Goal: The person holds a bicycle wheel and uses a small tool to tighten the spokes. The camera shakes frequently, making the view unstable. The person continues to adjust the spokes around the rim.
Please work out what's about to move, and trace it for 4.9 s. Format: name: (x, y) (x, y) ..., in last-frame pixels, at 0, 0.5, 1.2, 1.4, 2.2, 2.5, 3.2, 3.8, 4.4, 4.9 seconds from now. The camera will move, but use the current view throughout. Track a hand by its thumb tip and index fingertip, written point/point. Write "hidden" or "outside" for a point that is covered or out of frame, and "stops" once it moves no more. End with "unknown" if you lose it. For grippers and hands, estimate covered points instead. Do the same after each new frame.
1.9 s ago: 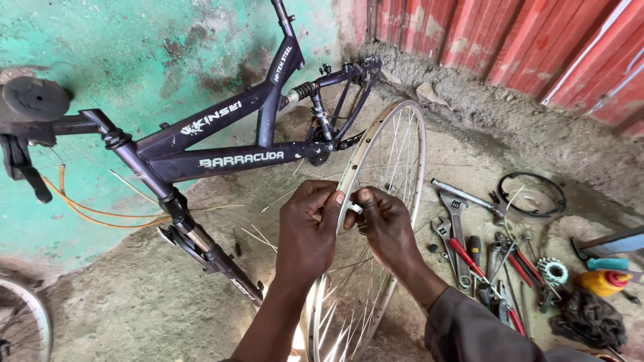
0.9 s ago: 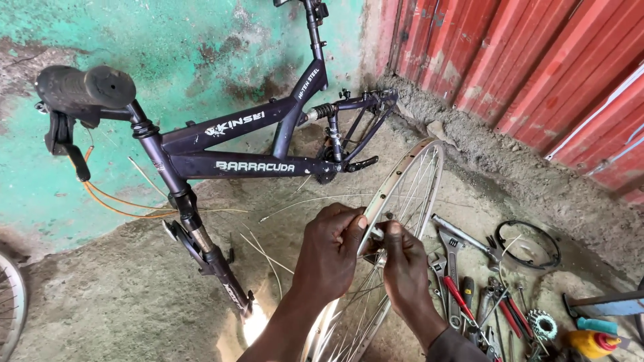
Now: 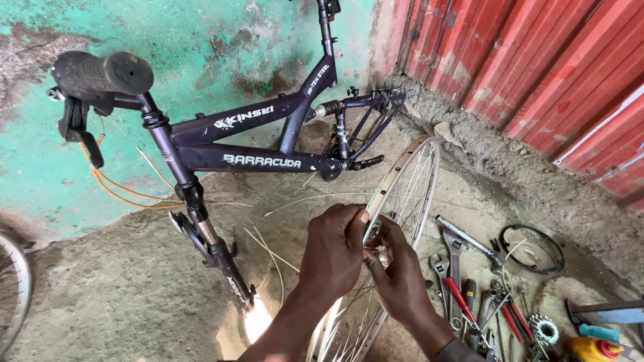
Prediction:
silver spoked bicycle wheel: (376, 259) (385, 262) (385, 260) (379, 261) (378, 260) (381, 260) (385, 248) (378, 269) stops
small metal spoke wrench: (374, 246) (386, 239) (385, 236) (376, 243) (376, 238) (380, 239) (417, 212) (358, 231) stops
left hand: (365, 217)/(372, 221) (372, 222)/(377, 223) (373, 220)/(378, 224) (369, 218)/(376, 223) (370, 221)/(375, 223) (374, 224)/(375, 220) (363, 230)/(377, 227) (351, 219)/(356, 224) (356, 221)/(362, 227) (358, 221)/(356, 223)
right hand: (370, 250)/(371, 228) (397, 230)/(382, 243) (401, 231)/(380, 252) (370, 248)/(366, 240) (374, 245)/(373, 226) (385, 234)/(381, 228) (408, 218)/(418, 200) (351, 243)/(359, 222) (349, 241)/(360, 216) (363, 234)/(353, 223)

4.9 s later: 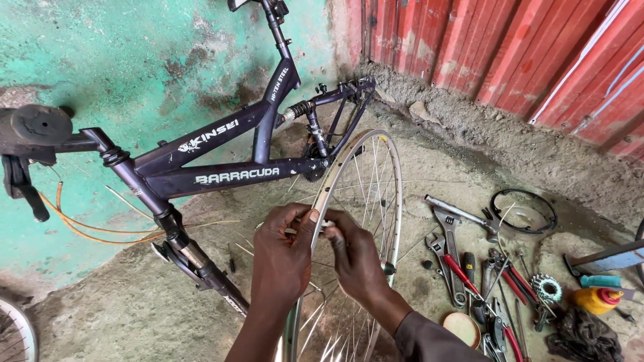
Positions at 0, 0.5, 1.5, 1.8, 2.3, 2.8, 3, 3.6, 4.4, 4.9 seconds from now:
small metal spoke wrench: (327, 227) (330, 227) (321, 227) (330, 231) (335, 218) (333, 222) (330, 221) (336, 217) (354, 218) (334, 220)
left hand: (316, 216)/(318, 217) (316, 215)/(324, 220) (311, 214)/(315, 231) (321, 215)/(321, 219) (323, 206)/(327, 214) (323, 208)/(328, 212) (319, 207)/(322, 212) (324, 207)/(329, 215) (315, 215)/(331, 220) (320, 208)/(326, 222)
right hand: (328, 226)/(320, 218) (333, 221)/(330, 220) (326, 233)/(326, 231) (337, 221)/(326, 228) (339, 222)/(334, 211) (326, 235)/(331, 209) (335, 228)/(328, 216) (327, 233)/(327, 208) (350, 224)/(348, 214) (331, 232)/(338, 209)

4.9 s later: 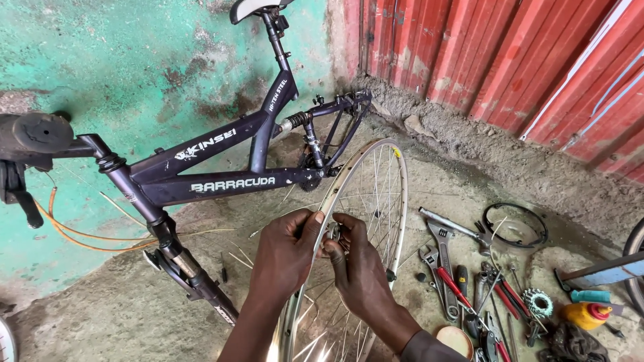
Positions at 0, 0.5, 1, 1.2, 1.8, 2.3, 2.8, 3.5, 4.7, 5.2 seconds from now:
small metal spoke wrench: (333, 231) (334, 230) (330, 235) (329, 231) (339, 239) (337, 240) (332, 238) (345, 238) (339, 234) (334, 236)
left hand: (320, 219)/(325, 233) (322, 223)/(326, 225) (324, 222)/(329, 233) (320, 221)/(325, 230) (332, 225)/(325, 250) (325, 221)/(316, 250) (320, 215)/(315, 243) (332, 222)/(327, 245) (328, 220)/(323, 250) (320, 220)/(323, 237)
right hand: (330, 243)/(337, 220) (332, 237)/(329, 225) (334, 234)/(324, 236) (329, 237)/(322, 234) (345, 223)/(334, 242) (343, 231)/(329, 228) (335, 238)/(327, 220) (348, 224)/(344, 230) (338, 244)/(339, 224) (343, 231)/(332, 252)

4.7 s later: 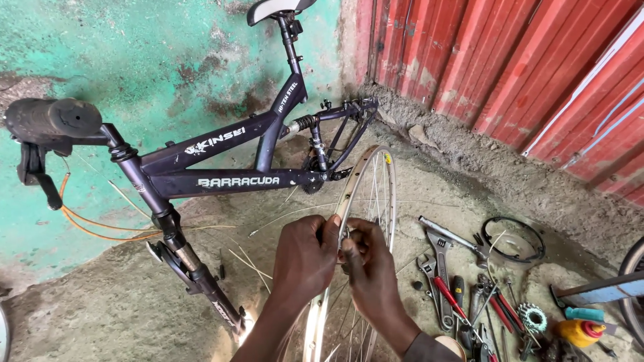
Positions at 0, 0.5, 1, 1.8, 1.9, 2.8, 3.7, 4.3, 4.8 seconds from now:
small metal spoke wrench: (345, 235) (340, 237) (352, 249) (331, 241) (331, 242) (344, 241) stops
left hand: (337, 221)/(329, 250) (329, 221)/(329, 237) (343, 230)/(344, 237) (316, 225)/(325, 236) (313, 225)/(322, 239) (335, 225)/(341, 235) (333, 223)/(340, 219) (333, 221)/(337, 227) (334, 222)/(332, 237)
right hand: (344, 245)/(345, 226) (349, 233)/(337, 253) (351, 227)/(337, 251) (326, 257)/(334, 227) (325, 253)/(333, 226) (336, 249)/(345, 233) (347, 235)/(346, 232) (336, 247)/(342, 224) (346, 242)/(333, 252)

